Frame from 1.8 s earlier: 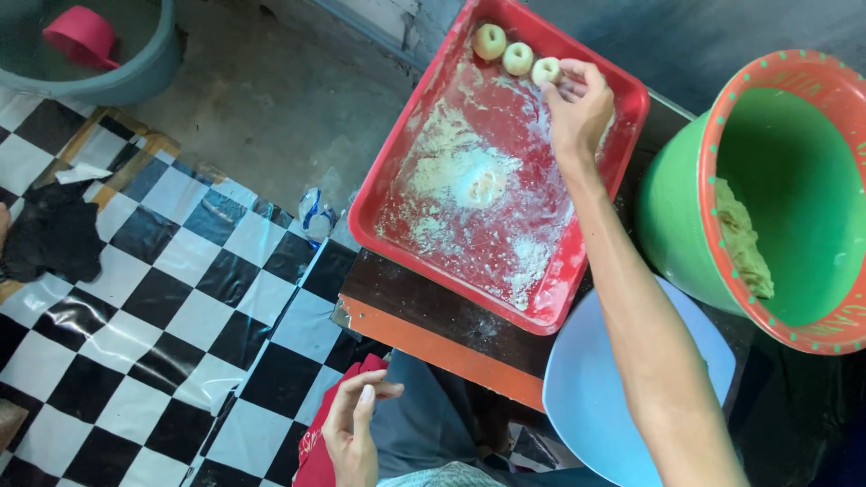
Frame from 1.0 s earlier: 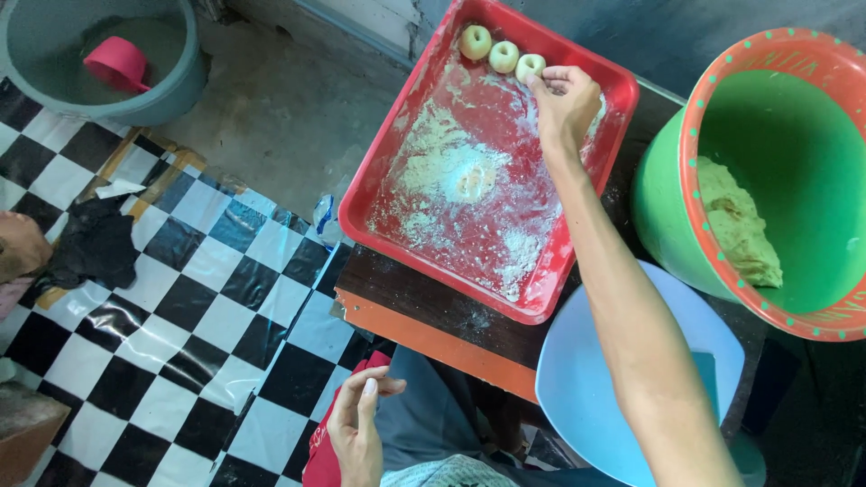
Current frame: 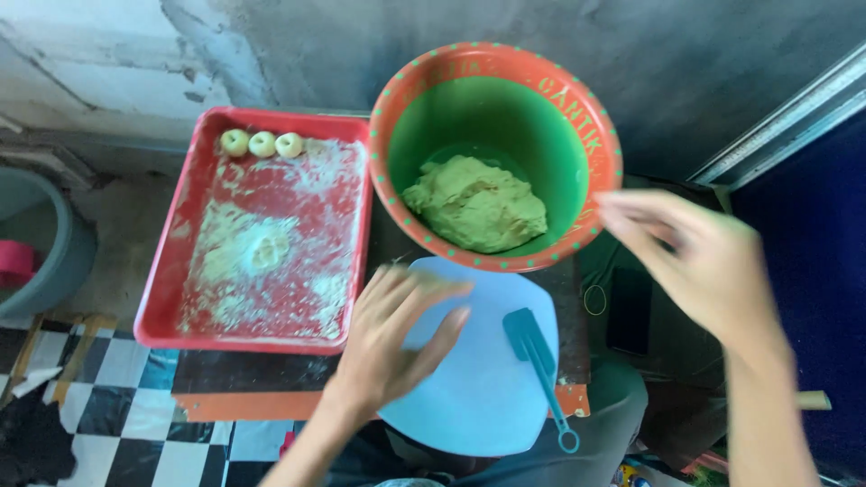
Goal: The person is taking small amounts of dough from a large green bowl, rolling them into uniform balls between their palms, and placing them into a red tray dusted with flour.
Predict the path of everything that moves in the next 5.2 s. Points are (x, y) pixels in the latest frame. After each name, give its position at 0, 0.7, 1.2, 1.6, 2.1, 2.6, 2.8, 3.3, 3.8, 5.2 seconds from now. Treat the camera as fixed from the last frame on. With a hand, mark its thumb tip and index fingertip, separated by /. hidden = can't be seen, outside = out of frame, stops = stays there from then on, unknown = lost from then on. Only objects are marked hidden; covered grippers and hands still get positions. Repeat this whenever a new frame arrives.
small piece of dough: hidden hidden (526, 189) (534, 166) (530, 196) (553, 190) (574, 171) (601, 267) (510, 432) (441, 416)
left hand: (464, 311)/(467, 290) (503, 215)/(520, 198) (496, 230)/(513, 198) (511, 226)/(518, 191) (518, 226)/(519, 201) (521, 227)/(525, 204) (528, 225)/(537, 197) (524, 237)/(540, 184) (507, 461)/(522, 392) (440, 440)/(434, 425)
right hand: (607, 228)/(597, 209) (506, 214)/(512, 214) (523, 194)/(516, 189) (540, 174)/(520, 153) (539, 213)/(532, 197) (548, 210)/(546, 198) (563, 185)/(562, 177) (636, 301)/(624, 250) (517, 453)/(502, 426) (448, 455)/(451, 431)

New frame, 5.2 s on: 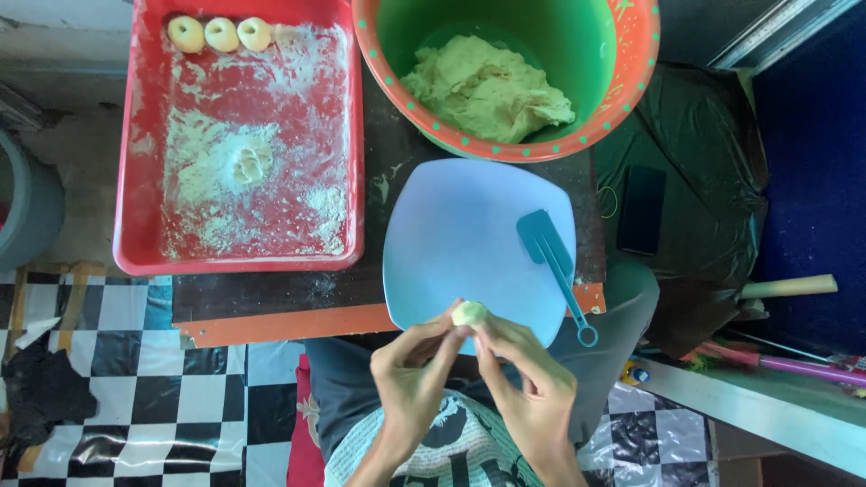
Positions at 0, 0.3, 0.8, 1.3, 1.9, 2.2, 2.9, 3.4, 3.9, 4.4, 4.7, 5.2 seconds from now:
small piece of dough: (468, 314) (478, 330) (477, 337) (462, 328) (478, 367) (477, 353) (469, 363) (476, 362) (471, 334) (469, 282) (464, 276) hidden
left hand: (468, 337)/(460, 323) (465, 340)/(474, 317) (473, 348)/(467, 330) (465, 352)/(452, 356) (464, 376)/(438, 325) (480, 376)/(465, 339) (474, 371)/(456, 326) (480, 369)/(465, 348) (467, 362)/(458, 341) (457, 355)/(461, 341) (474, 350)/(472, 336) (476, 343)/(471, 333)
right hand: (479, 351)/(481, 326) (493, 355)/(500, 309) (488, 352)/(493, 342) (476, 362)/(484, 343) (495, 377)/(512, 323) (484, 373)/(494, 364) (496, 380)/(495, 379) (487, 382)/(484, 365) (477, 368)/(474, 344) (493, 293)/(483, 279) (486, 285)/(466, 263) (407, 248)/(423, 191)

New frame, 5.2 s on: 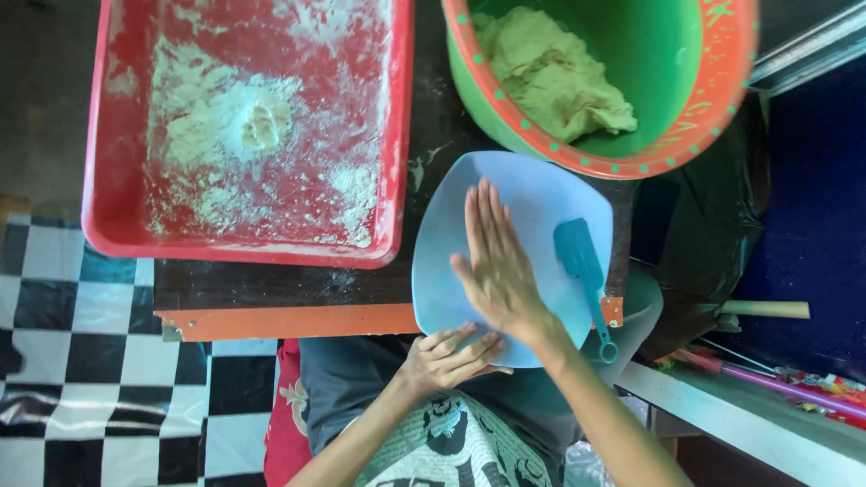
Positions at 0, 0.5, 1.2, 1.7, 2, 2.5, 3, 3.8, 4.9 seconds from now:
small piece of dough: hidden hidden (479, 277) (481, 280) (483, 281) (494, 304) (476, 268) (484, 299) hidden
right hand: (448, 258)/(467, 193) (447, 277)/(470, 212) (460, 308)/(476, 245) (423, 215)/(438, 129) (459, 299)/(482, 214) (488, 354)/(498, 283) (449, 294)/(479, 219) (480, 350)/(482, 275) (423, 218)/(431, 123)

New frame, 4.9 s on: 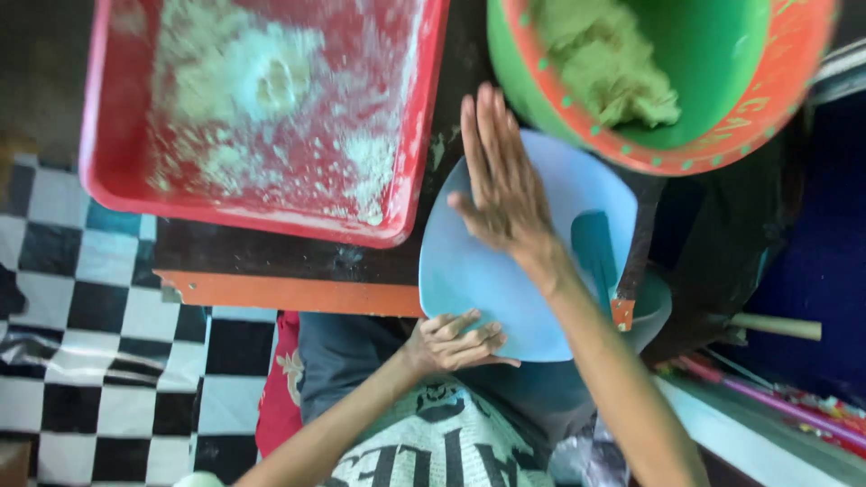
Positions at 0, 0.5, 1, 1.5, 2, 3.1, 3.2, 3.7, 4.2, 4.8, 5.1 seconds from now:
small piece of dough: hidden (524, 316) (518, 282) (523, 288) (529, 293) (514, 241) (516, 247) (526, 281) (517, 287) (510, 210) (516, 255)
right hand: (447, 208)/(465, 105) (498, 387)/(511, 302) (475, 330)/(506, 257) (456, 215)/(479, 131) (496, 322)/(507, 256) (465, 252)/(488, 179) (461, 228)/(483, 150) (481, 297)/(505, 231) (470, 326)/(492, 257) (451, 179)/(476, 98) (463, 255)/(492, 174)

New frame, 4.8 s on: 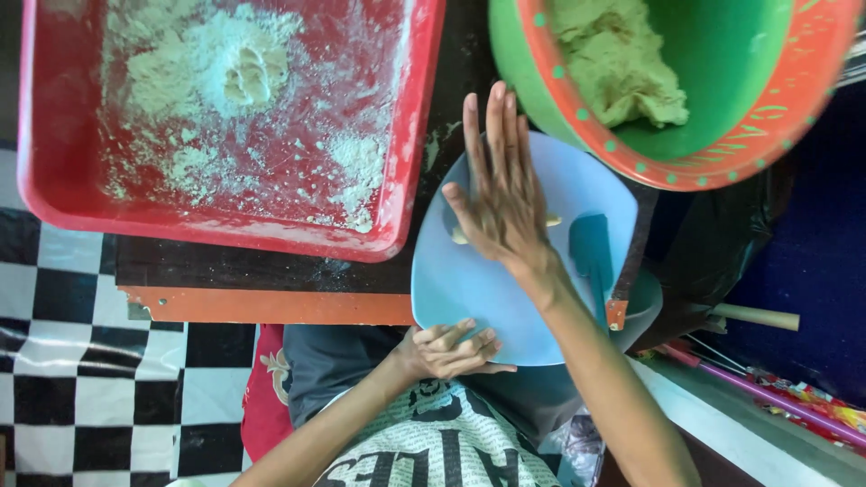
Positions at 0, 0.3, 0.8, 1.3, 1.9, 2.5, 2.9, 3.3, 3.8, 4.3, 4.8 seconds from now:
small piece of dough: (506, 229) (512, 277) (522, 320) (505, 253) (507, 315) (546, 323) (549, 362) (552, 408) (566, 452) (557, 441) (562, 456)
left hand: (512, 365)/(500, 342) (508, 367)/(498, 349) (500, 367)/(495, 354) (505, 364)/(498, 339) (516, 394)/(503, 374) (525, 357)/(521, 321) (550, 391)/(541, 350) (560, 446)/(567, 374) (569, 461)/(577, 427) (547, 437)/(561, 414) (569, 480)/(570, 430)
right hand: (444, 196)/(471, 105) (457, 278)/(487, 189) (484, 363)/(490, 292) (451, 235)/(471, 152) (546, 306)/(539, 265) (563, 350)/(564, 333) (544, 388)/(548, 375) (549, 422)/(555, 357) (573, 454)/(579, 424) (571, 454)/(573, 435) (557, 456)/(572, 455)

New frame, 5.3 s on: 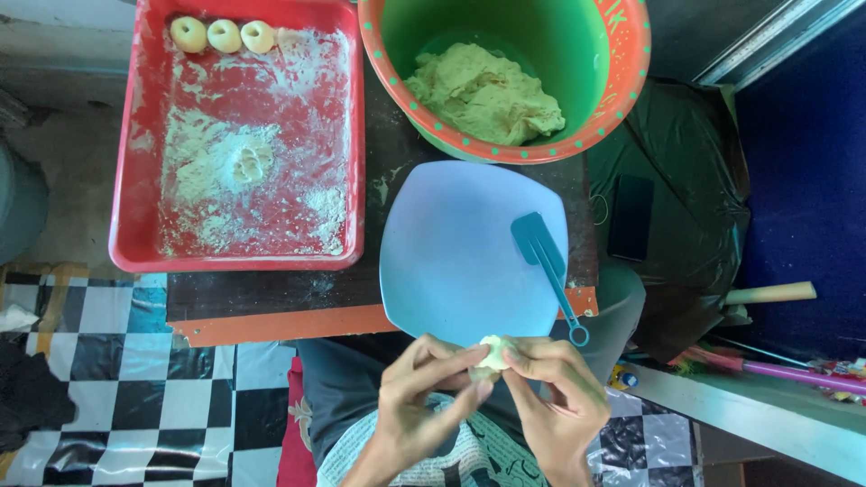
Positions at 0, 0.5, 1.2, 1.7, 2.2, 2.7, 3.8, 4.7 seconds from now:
small piece of dough: (492, 354) (486, 352) (473, 347) (488, 347) (488, 359) (487, 357) (483, 371) (487, 366)
left hand: (487, 382)/(482, 343) (480, 371)/(470, 344) (478, 381)/(466, 362) (475, 381)/(463, 342) (479, 365)/(469, 349) (488, 380)/(461, 348) (478, 376)/(469, 340) (469, 372)/(460, 356)
right hand: (498, 360)/(504, 355) (491, 368)/(502, 360) (484, 365)/(492, 359) (503, 363)/(508, 351) (506, 375)/(500, 356) (498, 373)/(480, 335) (487, 379)/(480, 363) (490, 387)/(504, 354)

